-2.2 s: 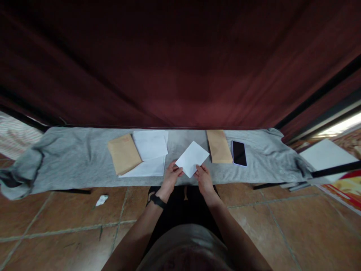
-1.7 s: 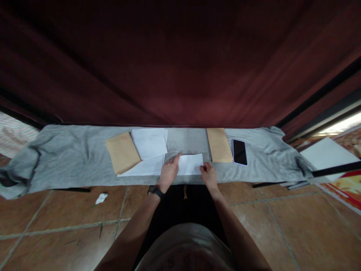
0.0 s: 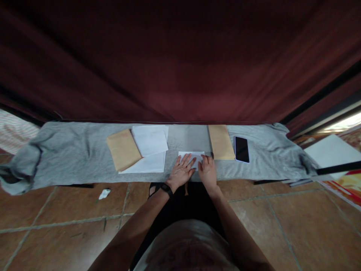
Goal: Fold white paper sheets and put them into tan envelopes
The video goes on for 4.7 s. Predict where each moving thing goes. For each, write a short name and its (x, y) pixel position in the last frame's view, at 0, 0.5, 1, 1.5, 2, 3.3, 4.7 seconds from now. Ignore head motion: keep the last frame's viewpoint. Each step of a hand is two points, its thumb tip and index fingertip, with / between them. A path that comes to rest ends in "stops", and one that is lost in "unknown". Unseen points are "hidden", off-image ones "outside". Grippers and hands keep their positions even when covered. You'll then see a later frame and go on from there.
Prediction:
left hand: (193, 170)/(195, 160) (190, 168)/(192, 159) (187, 167)/(187, 156) (183, 167)/(181, 156) (182, 166)/(178, 156) (180, 163)/(180, 166) (180, 156)/(180, 158)
right hand: (200, 163)/(200, 156) (191, 165)/(191, 156) (193, 165)/(194, 155) (198, 165)/(200, 155) (199, 165)/(202, 155) (197, 165)/(201, 155) (204, 159)/(204, 155)

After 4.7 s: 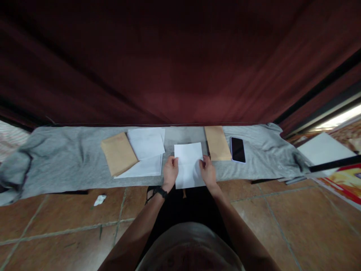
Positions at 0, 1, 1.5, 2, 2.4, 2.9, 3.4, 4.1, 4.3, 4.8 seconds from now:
folded white paper sheet: (189, 164) (190, 165) (190, 165) (190, 164) (190, 165) (195, 155) (186, 161) (186, 165) (186, 165) (186, 161)
left hand: (177, 159)/(177, 160) (179, 159)/(177, 159) (179, 159)/(177, 159) (178, 159)/(177, 161) (178, 159)/(178, 161) (180, 150)/(179, 152) (174, 171)/(179, 167) (170, 182)/(183, 171) (170, 180)/(182, 169) (175, 177)/(178, 176)
right hand: (201, 160)/(202, 157) (193, 166)/(198, 155) (192, 168)/(194, 157) (180, 178)/(179, 167) (188, 184)/(184, 174) (205, 154)/(204, 147) (204, 173)/(196, 167) (204, 182)/(194, 173) (204, 180)/(194, 171) (200, 176)/(196, 174)

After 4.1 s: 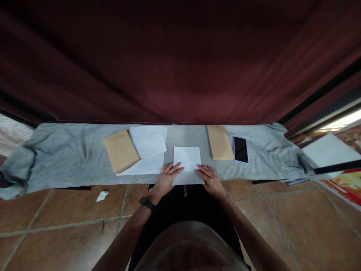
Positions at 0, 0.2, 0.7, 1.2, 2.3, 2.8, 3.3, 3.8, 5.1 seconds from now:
folded white paper sheet: (187, 164) (187, 164) (188, 160) (187, 157) (188, 155) stops
left hand: (171, 180)/(184, 170) (172, 179)/(184, 168) (176, 175)/(179, 175) (177, 160)/(176, 165) (177, 151)/(173, 153) (177, 150)/(173, 151) (178, 153)/(176, 150) (190, 161)/(188, 150) (183, 160)/(182, 150)
right hand: (206, 181)/(195, 172) (206, 179)/(195, 171) (201, 175)/(198, 174) (200, 162)/(201, 165) (199, 153)/(202, 154) (189, 156)/(191, 149) (187, 159)/(190, 150) (189, 160)/(189, 150) (186, 158)/(188, 149)

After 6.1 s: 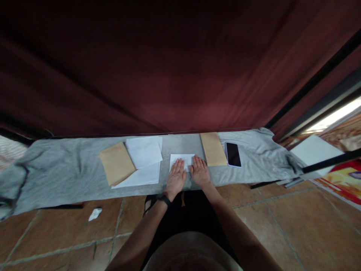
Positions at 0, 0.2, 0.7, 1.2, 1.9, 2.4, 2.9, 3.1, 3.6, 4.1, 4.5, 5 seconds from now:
left hand: (184, 172)/(183, 162) (187, 175)/(187, 165) (180, 181)/(181, 168) (176, 179)/(175, 168) (178, 167)/(175, 159) (176, 165)/(173, 158) (175, 163)/(169, 155) (176, 156)/(175, 151) (178, 169)/(171, 158) (172, 166)/(170, 154) (189, 172)/(185, 162) (183, 173)/(177, 162)
right hand: (191, 167)/(193, 158) (191, 168)/(193, 159) (181, 180)/(183, 169) (188, 178)/(190, 167) (188, 168)/(190, 160) (186, 165)/(187, 157) (183, 170)/(185, 159) (186, 165)/(185, 158) (196, 166)/(196, 163) (187, 172)/(184, 164) (187, 173)/(183, 163) (190, 169)/(191, 160)

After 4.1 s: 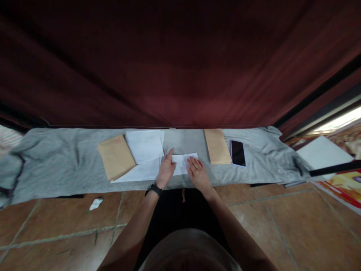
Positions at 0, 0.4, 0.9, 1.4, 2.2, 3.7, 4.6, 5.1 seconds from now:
left hand: (174, 162)/(173, 150) (191, 169)/(188, 159) (186, 170)/(180, 158) (187, 174)/(189, 163) (184, 181)/(181, 168) (187, 183)/(186, 171) (186, 168)/(182, 158) (186, 171)/(178, 160)
right hand: (189, 169)/(187, 161) (189, 170)/(185, 160) (193, 166)/(194, 157) (191, 172)/(188, 163) (195, 177)/(195, 165) (190, 176)/(188, 167) (190, 166)/(191, 156) (192, 167)/(194, 157)

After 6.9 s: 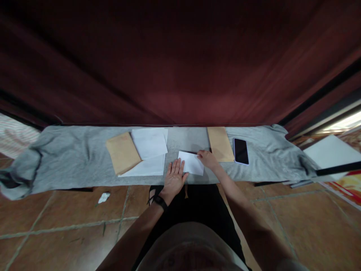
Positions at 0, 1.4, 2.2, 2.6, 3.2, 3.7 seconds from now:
folded white paper sheet: (191, 163) (194, 157) (193, 158) (195, 155) (185, 162) (187, 161)
left hand: (186, 174)/(184, 162) (193, 180)/(193, 169) (188, 169)/(187, 162) (187, 164)/(189, 163) (185, 179)/(192, 177) (181, 177)/(188, 176)
right hand: (199, 156)/(196, 157) (200, 164)/(199, 157) (192, 154)/(193, 147) (197, 152)/(196, 146) (194, 165)/(190, 158) (188, 168)/(185, 160)

